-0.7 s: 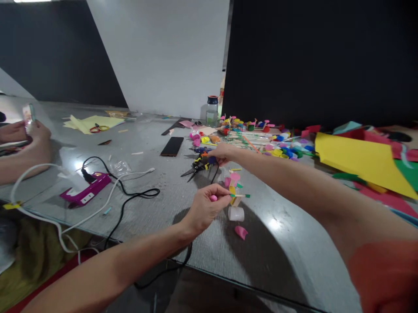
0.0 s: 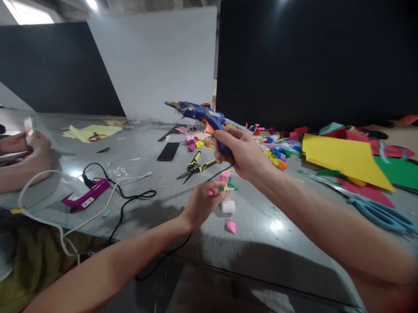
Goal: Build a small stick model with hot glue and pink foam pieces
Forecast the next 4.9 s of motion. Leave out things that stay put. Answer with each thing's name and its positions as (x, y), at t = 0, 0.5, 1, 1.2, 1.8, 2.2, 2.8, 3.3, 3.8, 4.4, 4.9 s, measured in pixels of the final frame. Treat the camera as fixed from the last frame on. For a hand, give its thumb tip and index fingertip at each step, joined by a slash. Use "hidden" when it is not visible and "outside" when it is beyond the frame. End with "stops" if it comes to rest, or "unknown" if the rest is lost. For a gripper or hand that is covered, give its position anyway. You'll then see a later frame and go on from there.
blue hot glue gun: (209, 120) (251, 152) (310, 198) (302, 201) (295, 197) (284, 196) (278, 211) (270, 208) stops
small pink foam lump: (211, 193) (188, 240) (211, 190) (211, 190) (209, 191) stops
left hand: (226, 194)/(229, 188) (216, 226)/(216, 236) (229, 194)/(229, 192) (230, 192)/(229, 193) (226, 187)/(227, 193) (227, 192)/(229, 192) stops
right hand: (213, 130)/(220, 139) (254, 161)/(259, 177) (296, 216)/(297, 211) (290, 221)/(292, 218) (285, 218)/(283, 207) (294, 211)/(280, 209) (276, 231)/(270, 223) (271, 223)/(262, 220) (268, 221)/(261, 221) (267, 222)/(261, 222) (270, 220)/(261, 222)

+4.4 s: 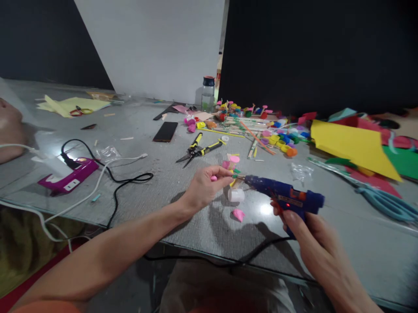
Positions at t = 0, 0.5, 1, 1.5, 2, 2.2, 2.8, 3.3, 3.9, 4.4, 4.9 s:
blue hot glue gun: (287, 195) (286, 195) (286, 196) (282, 197) (308, 187) (303, 173) (282, 173) (268, 173) stops
right hand: (283, 211)/(273, 210) (286, 209)/(271, 211) (285, 210)/(271, 210) (282, 212)/(271, 213) (317, 199)/(294, 202) (307, 178)/(294, 182) unknown

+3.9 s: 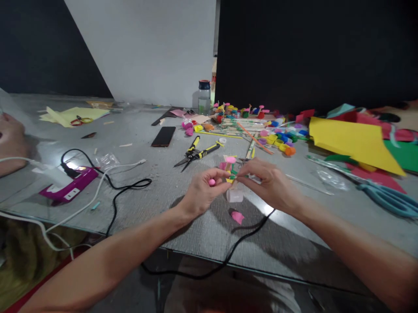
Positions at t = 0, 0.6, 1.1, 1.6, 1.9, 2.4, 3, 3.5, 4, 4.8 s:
left hand: (234, 184)/(233, 180) (227, 181)/(230, 179) (228, 181)/(229, 181) (225, 181)/(228, 181) (226, 182)/(228, 182) (225, 180)/(226, 182) (225, 180)/(225, 183) (223, 178)/(224, 182) (224, 180)/(227, 179) (227, 185)/(224, 181)
right hand: (237, 178)/(238, 181) (236, 177)/(237, 180) (230, 172)/(233, 180) (229, 175)/(233, 180) (229, 177)/(233, 182) (231, 172)/(230, 178) (227, 179)/(230, 186) (227, 179)/(230, 185) (240, 179)/(240, 182) (239, 179)/(244, 184)

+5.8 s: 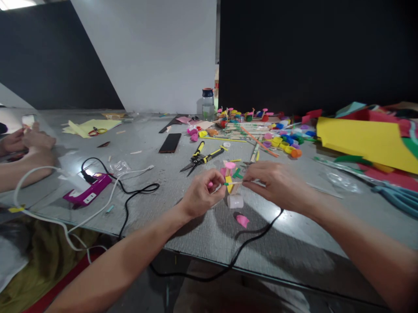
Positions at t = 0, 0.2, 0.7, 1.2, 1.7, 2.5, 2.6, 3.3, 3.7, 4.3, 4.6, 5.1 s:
left hand: (226, 188)/(222, 188) (226, 188)/(223, 187) (224, 187)/(225, 186) (224, 186)/(227, 185) (225, 185)/(228, 184) (227, 184)/(229, 183) (227, 185)/(229, 183) (231, 188)/(229, 182) (230, 185)/(231, 183) (230, 185)/(232, 185) (231, 189)/(231, 180) (228, 185)/(227, 189)

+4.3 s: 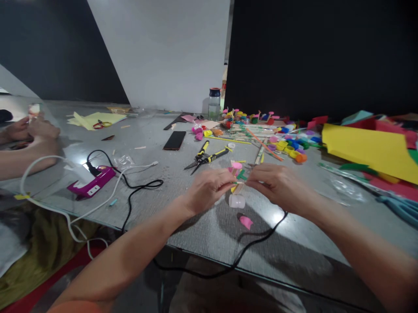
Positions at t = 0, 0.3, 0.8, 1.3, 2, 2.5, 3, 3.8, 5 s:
short stick with green tip: (240, 183) (239, 182) (240, 182) (240, 182) (240, 182) (240, 181) (244, 178) hidden (246, 177)
left hand: (235, 185)/(237, 185) (236, 189)/(236, 180) (233, 185)/(232, 190) (234, 185)/(236, 185) (236, 185)/(237, 184) (234, 186)/(238, 178) (226, 168)/(231, 171) (282, 170)/(267, 170) (372, 293)/(377, 283)
right hand: (246, 181)/(249, 188) (247, 181)/(247, 187) (249, 182)/(249, 187) (249, 182)/(247, 187) (248, 181)/(247, 186) (248, 181)/(247, 186) (253, 175)/(253, 181) (275, 184)/(264, 177) (304, 297)/(304, 235)

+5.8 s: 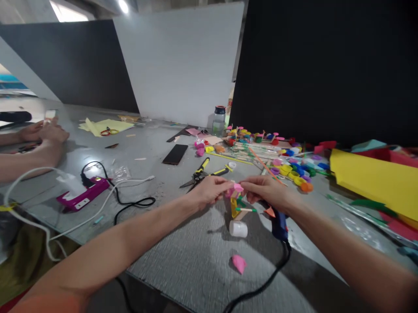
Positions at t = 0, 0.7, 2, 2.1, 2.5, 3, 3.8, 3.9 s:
left hand: (236, 183)/(229, 193) (234, 185)/(233, 186) (234, 195)/(235, 193) (235, 195)/(236, 194) (239, 195)/(236, 193) (248, 197)/(243, 193) unknown
right hand: (237, 185)/(242, 193) (232, 185)/(236, 191) (242, 199)/(237, 200) (243, 199)/(237, 199) (244, 198)/(238, 198) (251, 197)/(249, 201) outside/(167, 296) outside/(162, 303)

